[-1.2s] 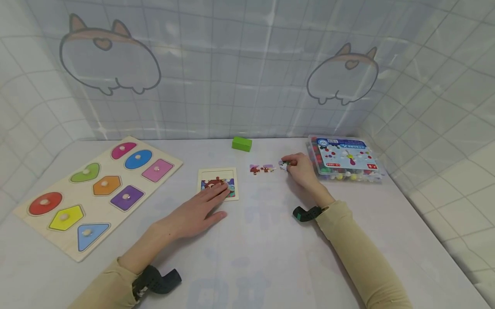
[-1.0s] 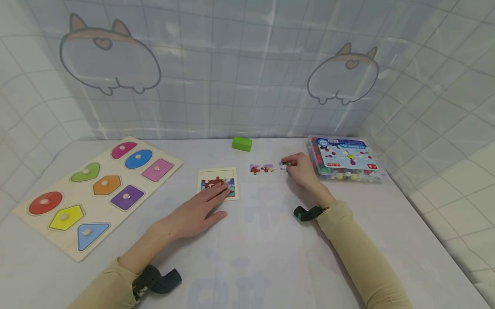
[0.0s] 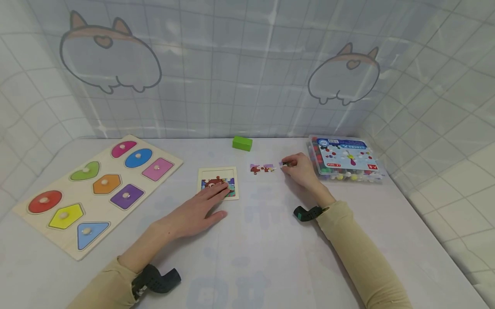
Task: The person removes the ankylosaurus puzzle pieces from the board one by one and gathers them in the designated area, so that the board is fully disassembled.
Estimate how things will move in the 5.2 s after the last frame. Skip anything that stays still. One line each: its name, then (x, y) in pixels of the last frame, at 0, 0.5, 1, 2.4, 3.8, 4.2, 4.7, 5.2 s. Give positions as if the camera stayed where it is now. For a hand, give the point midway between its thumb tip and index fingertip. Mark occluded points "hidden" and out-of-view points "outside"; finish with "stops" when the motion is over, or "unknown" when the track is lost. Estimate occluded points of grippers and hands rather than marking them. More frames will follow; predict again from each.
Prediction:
left hand: (219, 203) (206, 209) (202, 210) stops
right hand: (276, 165) (276, 165) (276, 164) (202, 179) (200, 183) stops

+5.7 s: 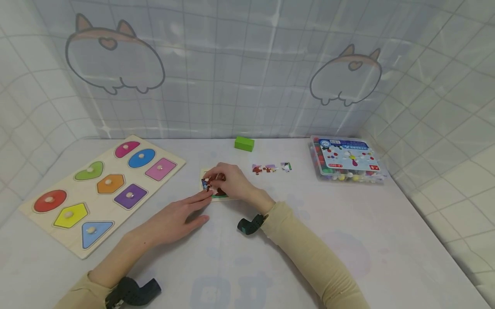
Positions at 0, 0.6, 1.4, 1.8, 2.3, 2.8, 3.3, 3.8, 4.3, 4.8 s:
blue puzzle piece with dinosaur face: (207, 183) (233, 174) (258, 177) (258, 180) stops
right hand: (199, 181) (226, 170) (252, 175) (253, 179) stops

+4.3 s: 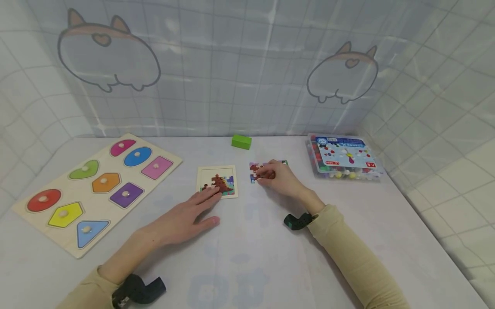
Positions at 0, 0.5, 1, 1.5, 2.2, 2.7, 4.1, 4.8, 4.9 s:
right hand: (250, 178) (250, 178) (232, 171) (208, 177) stops

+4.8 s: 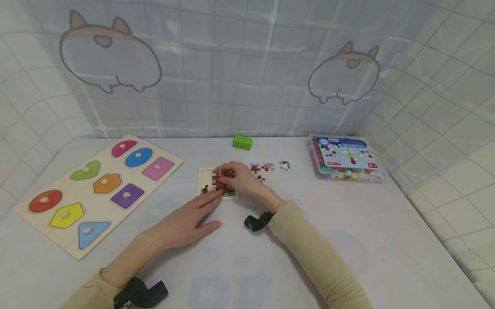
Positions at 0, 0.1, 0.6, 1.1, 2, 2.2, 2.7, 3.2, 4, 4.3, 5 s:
red-brown dinosaur body puzzle piece: (219, 180) (219, 179) (225, 175) (264, 173) (273, 178) stops
right hand: (208, 176) (208, 176) (215, 171) (258, 168) (268, 174) (267, 174) (268, 179) (268, 178) (268, 178) (269, 177) (239, 170)

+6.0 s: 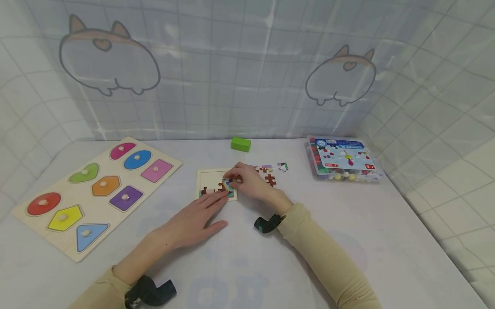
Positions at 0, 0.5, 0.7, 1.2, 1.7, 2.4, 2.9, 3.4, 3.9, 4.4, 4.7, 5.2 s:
blue and purple puzzle piece with dinosaur tail: (228, 183) (228, 183) (228, 183) (228, 183) (228, 184) (228, 182) (228, 182) (227, 179) (248, 176) (275, 172) (286, 173) (285, 177)
right hand: (219, 181) (219, 183) (219, 184) (219, 185) (220, 184) (217, 184) (218, 184) (218, 180) (240, 175) (269, 174) (279, 174) (279, 178)

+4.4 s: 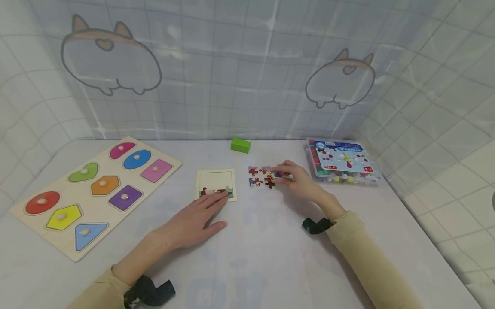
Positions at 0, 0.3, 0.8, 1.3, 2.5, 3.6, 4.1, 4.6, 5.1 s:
blue and purple puzzle piece with dinosaur tail: (275, 173) (285, 174) (284, 179) stops
right hand: (268, 175) (278, 175) (278, 180) (278, 181) (279, 182) (278, 182) (278, 181) (278, 176) (233, 176)

